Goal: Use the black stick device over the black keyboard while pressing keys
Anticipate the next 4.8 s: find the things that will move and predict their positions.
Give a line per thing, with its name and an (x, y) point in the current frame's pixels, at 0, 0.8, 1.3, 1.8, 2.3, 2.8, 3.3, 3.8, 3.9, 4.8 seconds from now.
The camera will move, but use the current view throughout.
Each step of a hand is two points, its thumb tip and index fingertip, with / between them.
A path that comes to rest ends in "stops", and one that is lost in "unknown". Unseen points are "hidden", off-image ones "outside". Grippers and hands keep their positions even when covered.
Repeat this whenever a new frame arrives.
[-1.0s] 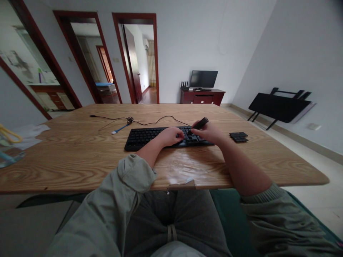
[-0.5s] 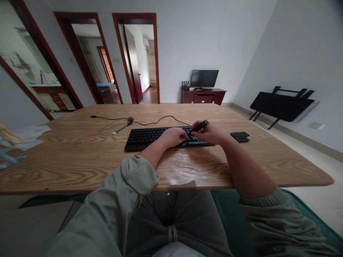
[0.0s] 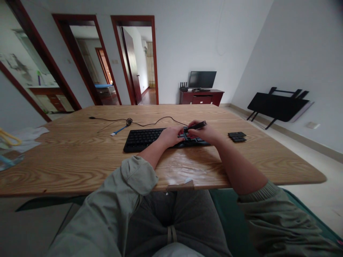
black stick tool: (196, 126) (191, 121) (196, 124) (198, 123) (200, 123) (189, 123) (188, 122) (185, 122) (185, 122) (199, 118)
left hand: (184, 139)/(182, 135) (181, 136)/(181, 136) (169, 130)/(169, 132) (170, 131)/(170, 133) (173, 133)/(173, 135) (174, 138)/(177, 138) (177, 141)/(178, 140) (179, 140)/(177, 141) (179, 140)/(178, 141) (174, 137)/(175, 136)
right hand: (188, 132)/(189, 128) (185, 122)/(185, 126) (186, 123)/(189, 130) (191, 121)/(193, 129) (193, 120)/(194, 128) (182, 126)/(183, 131) (181, 125)/(182, 131) (176, 124)/(180, 131) (176, 123)/(180, 131) (190, 115)/(189, 124)

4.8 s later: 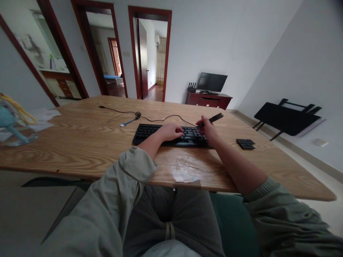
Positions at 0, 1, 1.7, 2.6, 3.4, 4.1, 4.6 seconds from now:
black stick tool: (211, 120) (216, 125) (209, 131) (221, 121) (221, 124) (204, 123) (205, 123)
left hand: (183, 135)/(184, 134) (190, 133)/(188, 134) (189, 137)/(189, 136) (191, 143)/(192, 142) (175, 133)/(175, 132) stops
right hand: (202, 116)/(199, 125) (205, 126)/(199, 129) (197, 132)/(196, 132) (208, 120)/(215, 123) (206, 121)/(210, 122) (203, 130)/(201, 115) (202, 128)/(207, 116)

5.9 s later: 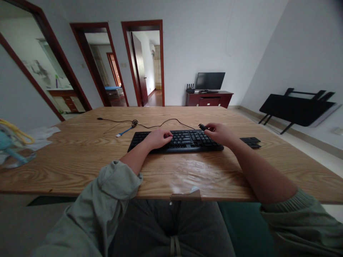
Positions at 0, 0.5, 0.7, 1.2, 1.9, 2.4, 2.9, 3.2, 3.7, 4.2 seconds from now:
black stick tool: (204, 128) (203, 125) (202, 125) (188, 133) (198, 135) (195, 124) (207, 125) (206, 128) (208, 131) (211, 130)
left hand: (172, 138)/(173, 138) (172, 139)/(173, 138) (172, 139)/(173, 138) (179, 142)/(183, 133) (179, 141)/(181, 138) (178, 142)/(180, 139) (181, 143)/(183, 140) stops
right hand: (205, 131)/(204, 131) (204, 129)/(202, 128) (202, 129)/(200, 128) (190, 138)/(185, 135) (197, 130)/(189, 128) (195, 132)/(196, 128) (201, 131)/(202, 132) (200, 132)/(203, 133) (203, 137)/(199, 134) (206, 137)/(201, 134)

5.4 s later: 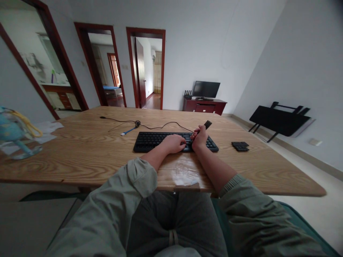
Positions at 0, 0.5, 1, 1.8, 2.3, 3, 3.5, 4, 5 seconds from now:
black stick tool: (204, 128) (200, 126) (210, 120) (186, 143) (213, 132) (266, 141) (265, 141) (260, 142) (262, 138)
long black keycap: hidden hidden (190, 144) hidden hidden (254, 146) (254, 147) (252, 146) (249, 145)
left hand: (186, 145)/(186, 145) (187, 146)/(182, 141) (185, 144)/(184, 141) (154, 128)/(154, 127) (150, 128)/(148, 124) (150, 130)/(149, 127) (150, 130)/(149, 127) stops
right hand: (199, 125)/(198, 130) (193, 126)/(194, 131) (201, 115)/(201, 123) (189, 147)/(186, 145) (211, 137)/(208, 134) (257, 146)/(260, 145) (259, 145)/(260, 147) (254, 147)/(256, 146) (255, 142)/(257, 142)

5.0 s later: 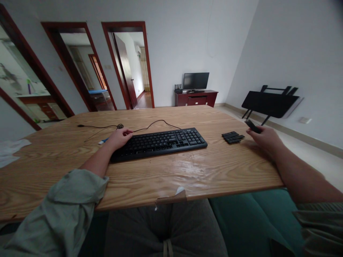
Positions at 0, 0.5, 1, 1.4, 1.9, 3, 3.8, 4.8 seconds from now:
black stick tool: (253, 126) (208, 112) (201, 124) (200, 121) (190, 120) (177, 144) (188, 119) (188, 124)
black keyboard: (160, 144) (160, 144) (163, 142) (160, 142) (150, 142) (148, 143) (166, 141) (165, 141)
left hand: (133, 135)/(133, 134) (133, 135)/(133, 135) (142, 134)/(141, 134) (142, 135)/(141, 135) (141, 136)/(141, 134) (123, 135)/(120, 138) (141, 135)/(139, 137) (167, 141)/(168, 140)
right hand: (246, 131)/(248, 132) (203, 107)/(201, 118) (199, 118)/(195, 126) (198, 115)/(193, 124) (181, 118)/(181, 122) (177, 150)/(173, 145) (181, 120)/(182, 126) (177, 128)/(182, 128)

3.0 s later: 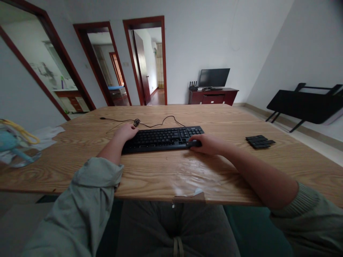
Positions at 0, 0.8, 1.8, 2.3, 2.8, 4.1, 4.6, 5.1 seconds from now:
black stick tool: (194, 143) (210, 118) (208, 123) (207, 124) (208, 125) (204, 133) (201, 125) (198, 121)
black keyboard: (163, 139) (182, 139) stops
left hand: (140, 129)/(137, 132) (157, 131)/(154, 133) (184, 138)/(185, 138) (187, 138)/(190, 139) (187, 139)/(189, 139) (188, 141)/(189, 142) (182, 135)/(183, 135) (176, 130)/(176, 131)
right hand: (193, 149)/(189, 144) (202, 118)/(201, 124) (196, 127)/(201, 127) (198, 125)/(200, 127) (197, 126)/(202, 126) (194, 137)/(197, 136) (191, 128)/(193, 130) (190, 121)/(192, 126)

